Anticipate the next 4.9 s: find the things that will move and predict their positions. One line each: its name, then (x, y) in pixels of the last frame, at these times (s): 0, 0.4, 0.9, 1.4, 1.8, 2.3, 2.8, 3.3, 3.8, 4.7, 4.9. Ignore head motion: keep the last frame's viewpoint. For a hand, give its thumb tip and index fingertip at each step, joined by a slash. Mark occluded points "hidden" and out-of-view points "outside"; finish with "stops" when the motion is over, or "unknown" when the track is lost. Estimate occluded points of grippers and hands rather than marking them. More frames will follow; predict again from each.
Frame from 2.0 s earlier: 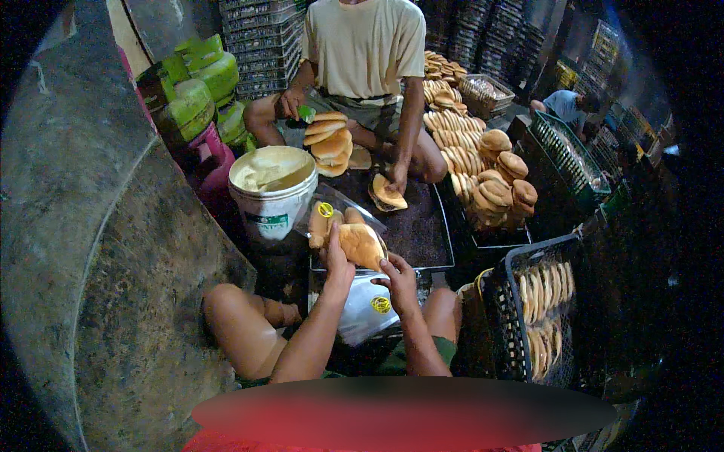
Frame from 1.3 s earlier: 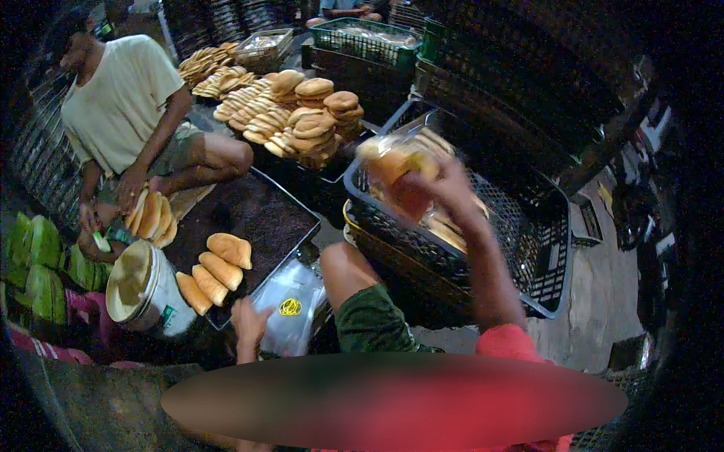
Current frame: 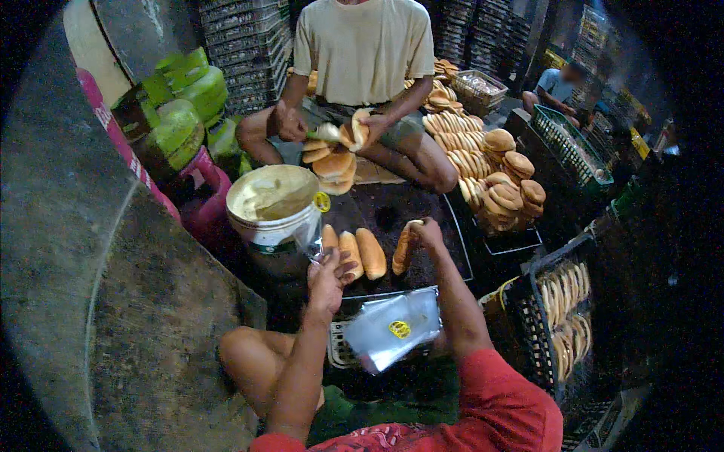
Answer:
filled bread bun: (405, 246) (416, 265) (412, 286) (396, 279) (388, 274) (587, 295) hidden hidden hidden hidden hidden
filled bread bun: (358, 130) (358, 130) (358, 130) (358, 130) (358, 130) (358, 130) (358, 130) (374, 233) (414, 251) (406, 297) (381, 304)
clear plastic bag with yellow sticker: (313, 229) (346, 233) (360, 243) (384, 247) (379, 253) (545, 271) hidden hidden hidden hidden hidden
clear plastic bag with yellow sticker: (393, 329) (393, 329) (393, 329) (393, 329) (393, 329) (393, 329) (385, 317) (336, 238) (322, 239) (383, 251) (348, 261)
left hand: (334, 251)/(337, 253) (349, 256)/(353, 256) (377, 261)/(378, 260) (394, 276)/(391, 273) (381, 263)/(382, 259) (392, 312)/(375, 300) (357, 303)/(350, 310) (336, 263)/(338, 262) (346, 257)/(347, 259) (404, 281)/(399, 278) (345, 263)/(351, 257)
right hand: (412, 226)/(420, 220) (420, 256)/(422, 256) (418, 278)/(417, 266) (411, 278)/(408, 265) (402, 295)/(409, 287) (552, 295)/(553, 279) (582, 309)/(585, 308) (378, 231)/(385, 218) (424, 243)/(430, 237) (411, 277)/(405, 272) (399, 293)/(395, 286)

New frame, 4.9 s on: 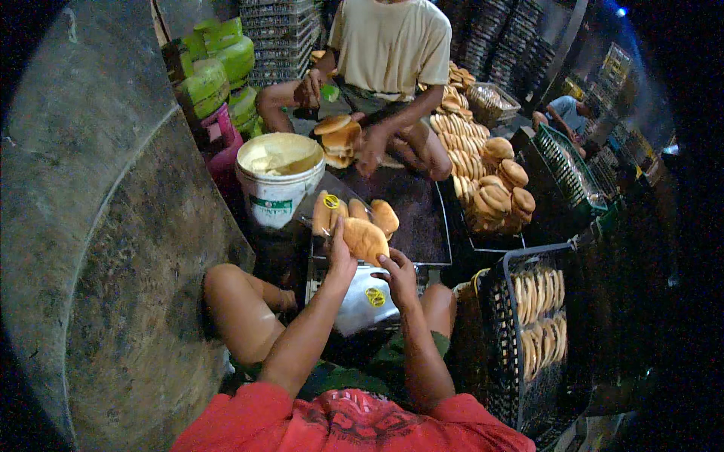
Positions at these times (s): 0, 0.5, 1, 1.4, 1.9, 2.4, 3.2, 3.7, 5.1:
filled bread bun: (364, 241) (401, 241) (586, 311) hidden hidden hidden hidden hidden hidden
filled bread bun: (385, 216) (385, 216) (385, 216) (385, 216) (372, 226) (391, 242) (391, 239) (380, 243) (551, 384)
clear plastic bag with yellow sticker: (343, 219) (398, 233) (585, 311) hidden hidden hidden hidden hidden hidden
clear plastic bag with yellow sticker: (368, 299) (368, 299) (354, 290) (353, 245) (309, 190) (311, 202) (335, 214) (328, 209) (553, 382)
left hand: (339, 220)/(346, 218) (400, 252)/(402, 249) (333, 280)/(329, 271) (341, 257)/(335, 255) (314, 219)/(314, 216) (323, 223)/(326, 224) (355, 222)/(357, 223) (347, 222)/(352, 222) (322, 275)/(321, 268)
right hand: (383, 254)/(381, 250) (437, 251)/(441, 248) (579, 319)/(589, 321) (568, 257)/(578, 248) (362, 217)/(357, 208) (391, 245)/(387, 228) (401, 247)/(397, 241) (396, 251)/(387, 247) (543, 396)/(552, 380)

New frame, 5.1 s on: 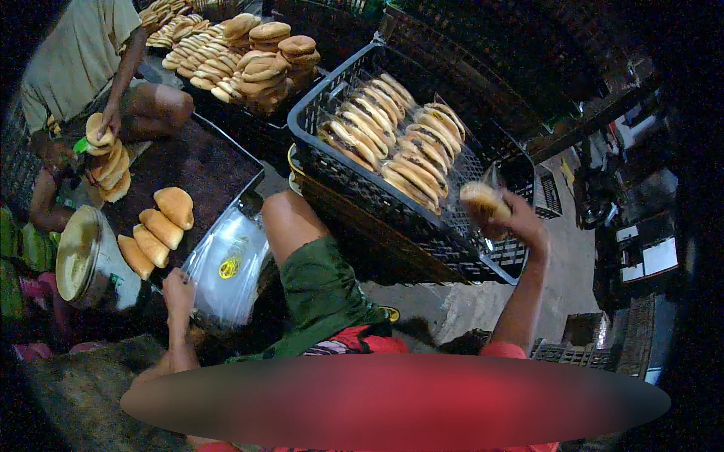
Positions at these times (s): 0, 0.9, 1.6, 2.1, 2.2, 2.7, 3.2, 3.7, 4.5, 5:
filled bread bun: (174, 207) (182, 209) (184, 212) (184, 227) (182, 234) (170, 228) (154, 234) (201, 208) (460, 212) (461, 233)
filled bread bun: hidden hidden hidden hidden hidden (76, 149) (76, 149) (76, 149) (76, 149) (160, 200)
clear plastic bag with yellow sticker: (225, 269) (76, 251) (129, 203) (129, 252) (141, 232) (134, 221) (144, 227) (199, 196) (460, 206) (458, 231)
clear plastic bag with yellow sticker: hidden (217, 282) (217, 282) (217, 282) (217, 282) (217, 282) (217, 282) (217, 282) (180, 253) (90, 246)
left hand: (190, 281)/(184, 276) (102, 272)/(104, 264) (157, 217)/(160, 214) (148, 236)/(153, 233) (148, 239)/(156, 229) (173, 226)/(176, 222) (152, 239)/(156, 223) (214, 209)/(213, 203) (163, 271)/(162, 269) (117, 267)/(124, 265)
right hand: (487, 220)/(485, 195) (169, 193)/(173, 181) (198, 204)/(203, 193) (200, 207)/(200, 192) (200, 210)/(200, 196) (191, 212)/(191, 201) (189, 230)/(196, 221) (224, 194)/(229, 187) (469, 217)/(480, 194) (161, 185)/(172, 168)

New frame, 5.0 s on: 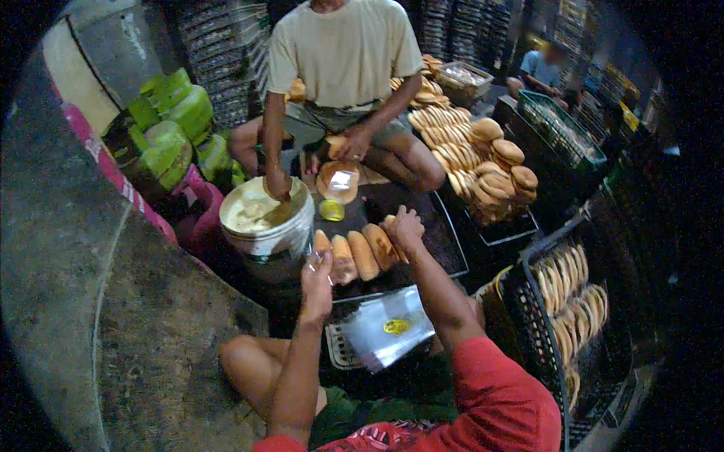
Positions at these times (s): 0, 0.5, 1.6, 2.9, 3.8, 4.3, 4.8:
filled bread bun: (395, 235) (427, 252) (396, 279) (587, 357) hidden hidden hidden
filled bread bun: (337, 146) (337, 146) (337, 146) (337, 146) (422, 254) (407, 289) (398, 294)
clear plastic bag with yellow sticker: (329, 220) (348, 233) (366, 255) (584, 355) hidden hidden hidden
clear plastic bag with yellow sticker: (389, 328) (389, 328) (389, 328) (364, 296) (335, 247) (348, 244) (325, 263)
left hand: (327, 252)/(332, 255) (358, 256)/(360, 257) (359, 257)/(365, 252) (341, 300)/(339, 298) (337, 268)/(344, 270) (357, 262)/(366, 262) (341, 267)/(351, 267)
right hand: (387, 220)/(403, 215) (435, 245)/(436, 251) (415, 284)/(404, 275) (590, 346)/(601, 339) (426, 247)/(432, 247) (418, 278)/(416, 275) (417, 283)/(414, 275)

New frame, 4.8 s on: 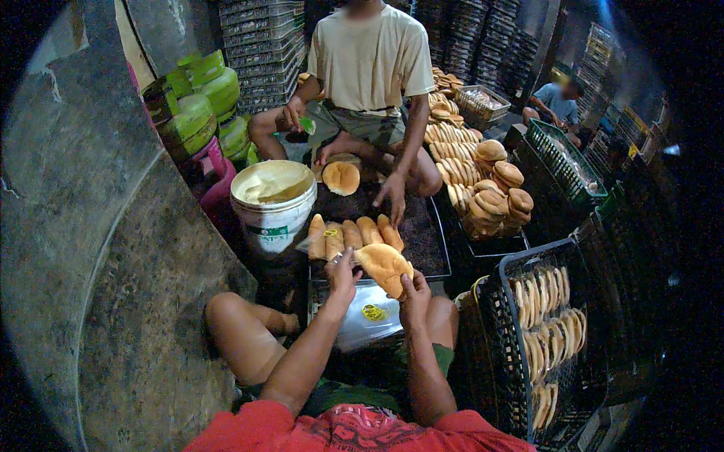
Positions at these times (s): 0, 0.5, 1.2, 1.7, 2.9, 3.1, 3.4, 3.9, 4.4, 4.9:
filled bread bun: (385, 267) (387, 267) (360, 250) (526, 308) hidden hidden hidden hidden hidden hidden
filled bread bun: (390, 233) (390, 233) (390, 233) (390, 233) (384, 229) (393, 235) (387, 240) (392, 249) (378, 255) (359, 250)
clear plastic bag with yellow sticker: (329, 242) (342, 242) (363, 242) (533, 306) hidden hidden hidden hidden hidden hidden
clear plastic bag with yellow sticker: (369, 315) (369, 315) (369, 315) (369, 315) (295, 214) (305, 213) (326, 231) (339, 220) (338, 211) (337, 232)
left hand: (343, 247)/(352, 251) (366, 251)/(366, 252) (375, 259)/(375, 261) (357, 292)/(348, 285) (307, 240)/(311, 243) (307, 241)/(314, 244) (336, 237)/(340, 242) (354, 237)/(359, 236) (349, 235)/(355, 237) (336, 237)/(347, 233)
right hand: (407, 275)/(406, 268) (405, 272)/(402, 267) (385, 277)/(389, 272) (533, 328)/(541, 309) (385, 224)/(397, 222) (390, 219)/(402, 217) (407, 251)/(410, 238) (406, 258)/(404, 255) (395, 262)/(394, 257) (385, 263)/(383, 259)

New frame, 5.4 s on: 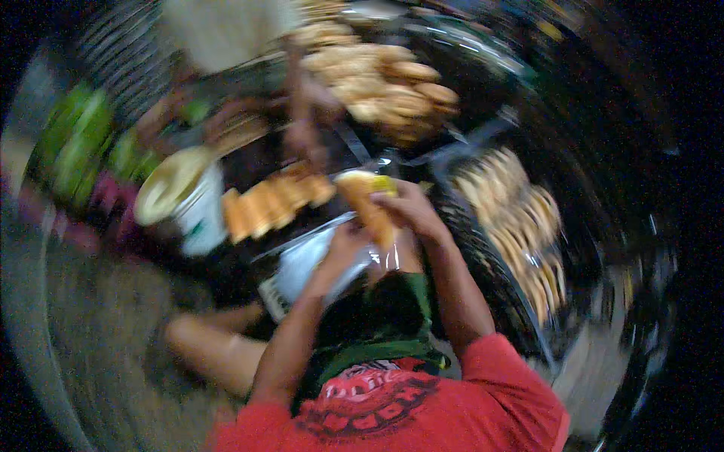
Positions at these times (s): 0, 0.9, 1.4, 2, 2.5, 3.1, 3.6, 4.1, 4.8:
filled bread bun: (312, 182) (312, 182) (292, 191) (311, 180) (299, 220) (258, 236) (332, 217) (581, 231) hidden
clear plastic bag with yellow sticker: (317, 266) (263, 231) (238, 212) (222, 218) (249, 203) (243, 223) (340, 200) (577, 225) hidden
clear plastic bag with yellow sticker: hidden (314, 277) (314, 277) (314, 277) (314, 277) (314, 277) (314, 277) (291, 266) (226, 229)
left hand: (361, 233)/(357, 227) (269, 252)/(267, 251) (237, 229)/(242, 229) (239, 225)/(241, 224) (279, 214)/(283, 212) (254, 223)/(259, 216) (348, 229)/(346, 225) (277, 269)/(267, 270) (241, 242)/(247, 244)
right hand: (377, 200)/(374, 192) (558, 223)/(565, 217) (283, 181)/(300, 168) (326, 181)/(332, 173) (320, 220)/(320, 212) (294, 233)/(293, 228) (355, 201)/(355, 192) (576, 227)/(586, 221) (489, 193)/(492, 181)

